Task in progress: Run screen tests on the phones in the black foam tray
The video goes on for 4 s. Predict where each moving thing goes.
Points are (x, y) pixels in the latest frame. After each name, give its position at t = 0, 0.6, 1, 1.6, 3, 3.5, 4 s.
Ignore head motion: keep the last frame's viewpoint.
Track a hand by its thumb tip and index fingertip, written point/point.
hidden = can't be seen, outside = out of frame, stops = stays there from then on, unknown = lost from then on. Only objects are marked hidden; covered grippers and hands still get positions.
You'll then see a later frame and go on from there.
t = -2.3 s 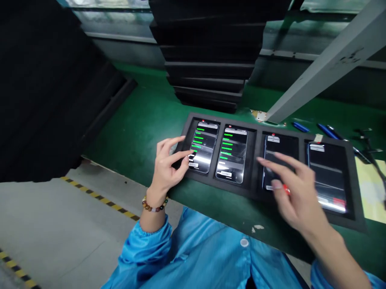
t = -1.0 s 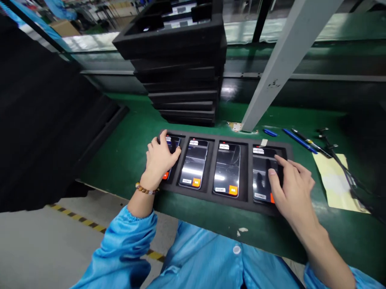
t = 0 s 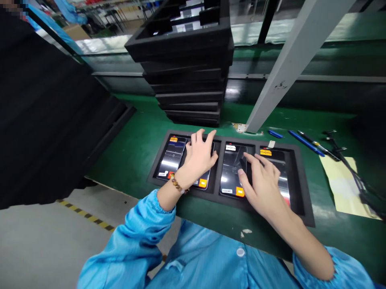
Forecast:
black foam tray of phones with tape tag: (220, 169) (220, 169) (219, 168) (234, 161) stops
left hand: (213, 152)/(215, 133) (211, 152)/(219, 140) (168, 145)/(159, 138) (177, 150)/(178, 144) (177, 153)/(178, 144) (178, 158)/(179, 147) (175, 157)/(178, 147)
right hand: (242, 171)/(243, 155) (239, 168)/(240, 155) (301, 182)/(300, 164) (323, 186)/(306, 174) (268, 189)/(255, 175) (230, 181)/(218, 168) (229, 182)/(215, 170)

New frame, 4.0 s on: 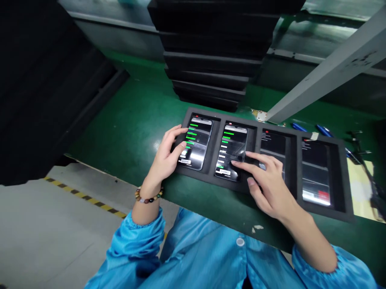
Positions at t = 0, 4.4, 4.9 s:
black foam tray of phones with tape tag: (253, 157) (253, 157) outside
left hand: (185, 143)/(187, 130) (292, 117)/(277, 128) outside

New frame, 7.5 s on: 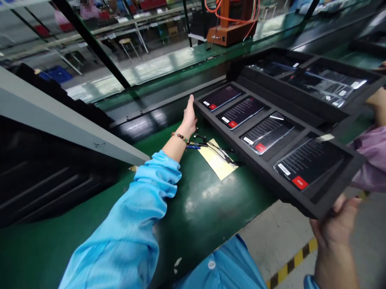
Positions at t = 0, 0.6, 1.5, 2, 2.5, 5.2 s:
black foam tray of phones with tape tag: (256, 124) (259, 119) (278, 153) (206, 178) (184, 135) (177, 147)
left hand: (191, 98)/(198, 108) (190, 88)/(204, 102) unknown
right hand: (356, 204)/(325, 183) (354, 184)/(316, 174) outside (320, 107)/(283, 128) (236, 79)/(232, 86) (21, 275)/(59, 229)

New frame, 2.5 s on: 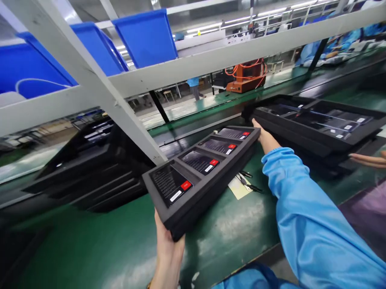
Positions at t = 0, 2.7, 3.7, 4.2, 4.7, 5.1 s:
black foam tray with white sticker: (84, 144) hidden (91, 217) (173, 244) (178, 228) (178, 228)
blue-edged smartphone: hidden hidden (5, 209) (117, 278) (134, 250) (134, 252)
blue-edged smartphone: hidden hidden (57, 215) (157, 253) (163, 235) (163, 235)
blue-edged smartphone: hidden hidden (110, 221) (187, 232) (191, 217) (191, 217)
blue-edged smartphone: hidden hidden (167, 236) (215, 212) (213, 197) (213, 202)
right hand: (248, 117)/(246, 121) (119, 223)/(132, 205) (166, 260)/(174, 262) (217, 196)/(225, 183) (208, 208)/(214, 191) (205, 208)/(213, 189)

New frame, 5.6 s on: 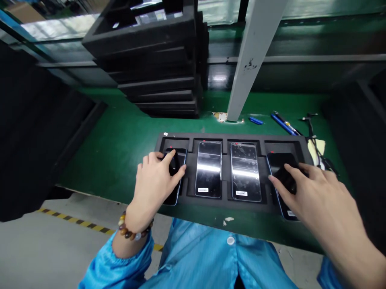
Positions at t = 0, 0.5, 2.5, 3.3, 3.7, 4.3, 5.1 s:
blue-edged smartphone: (209, 169) (208, 167) (206, 178) stops
blue-edged smartphone: (286, 183) (293, 187) stops
blue pen: (283, 125) (283, 125) outside (385, 246) (382, 248) outside (317, 240)
left hand: (185, 164)/(178, 148) (219, 164)/(217, 149) (305, 239)/(308, 236) (297, 225)/(303, 222) (296, 225)/(304, 222) (297, 229)/(304, 224) (243, 212)/(248, 211)
right hand: (272, 176)/(285, 162) (235, 170)/(242, 152) outside (313, 204)/(339, 232) (312, 205)/(339, 232) (320, 206)/(347, 235) (267, 202)/(285, 225)

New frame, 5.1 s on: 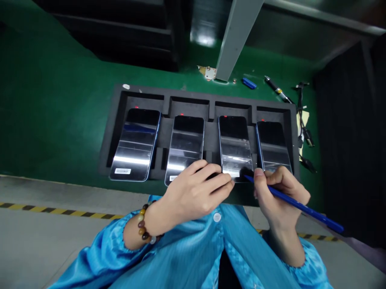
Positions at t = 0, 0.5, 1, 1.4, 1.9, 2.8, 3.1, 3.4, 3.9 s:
blue pen: (293, 202) (293, 201) (306, 203) (225, 207) (221, 204) (169, 207) (154, 199) (151, 199) (154, 198)
left hand: (227, 184)/(232, 183) (228, 184)/(231, 182) (208, 185)/(211, 184) (176, 188)/(176, 186) (175, 186)/(173, 188) (138, 186)/(123, 169) stops
right hand: (253, 172)/(268, 193) (254, 172)/(269, 192) (253, 172)/(269, 192) (196, 178)/(211, 201) (196, 177)/(211, 198) (145, 185)/(160, 201) (137, 175)/(150, 195) (136, 175)/(148, 196) (138, 175)/(152, 195)

